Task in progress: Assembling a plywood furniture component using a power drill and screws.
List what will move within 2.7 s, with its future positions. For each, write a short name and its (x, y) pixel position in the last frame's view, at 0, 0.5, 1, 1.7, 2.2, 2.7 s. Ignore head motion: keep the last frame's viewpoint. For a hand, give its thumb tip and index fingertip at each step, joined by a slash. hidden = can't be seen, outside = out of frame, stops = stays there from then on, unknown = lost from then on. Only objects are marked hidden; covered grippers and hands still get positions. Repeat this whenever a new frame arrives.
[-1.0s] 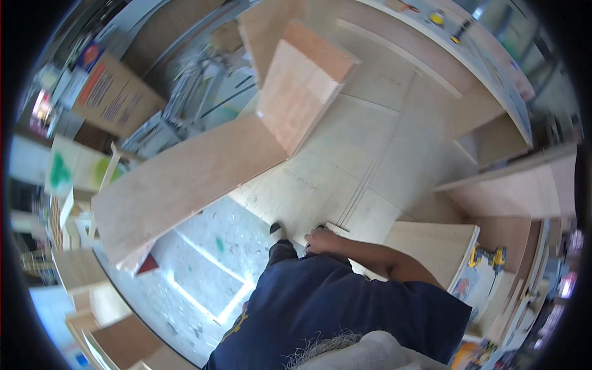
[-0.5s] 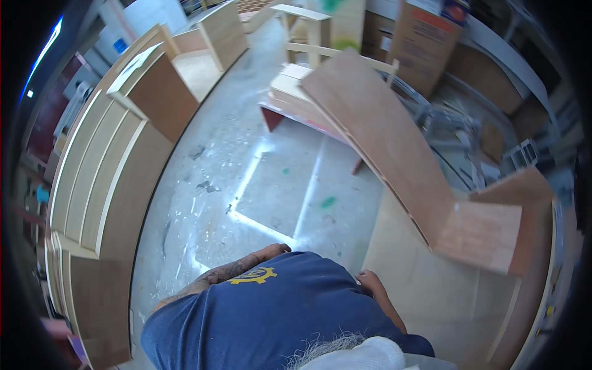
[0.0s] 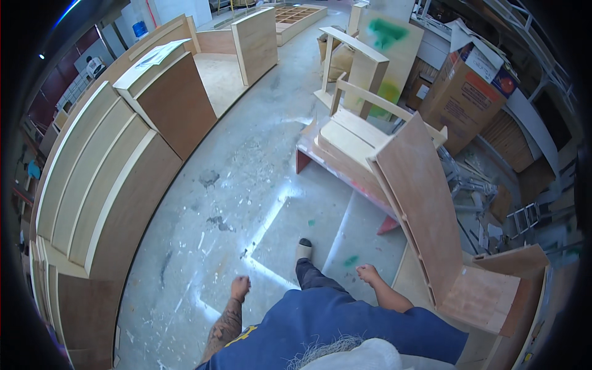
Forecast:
left hand: (248, 274)/(251, 278) (228, 236)/(231, 242) (214, 138)/(213, 143) (234, 100)/(232, 104) (259, 61)/(256, 64) (278, 41)/(277, 44)
right hand: (355, 265)/(357, 267) (293, 183)/(297, 185) (299, 139)/(301, 146) (302, 84)/(304, 89) (303, 68)/(304, 71) (315, 61)/(316, 65)

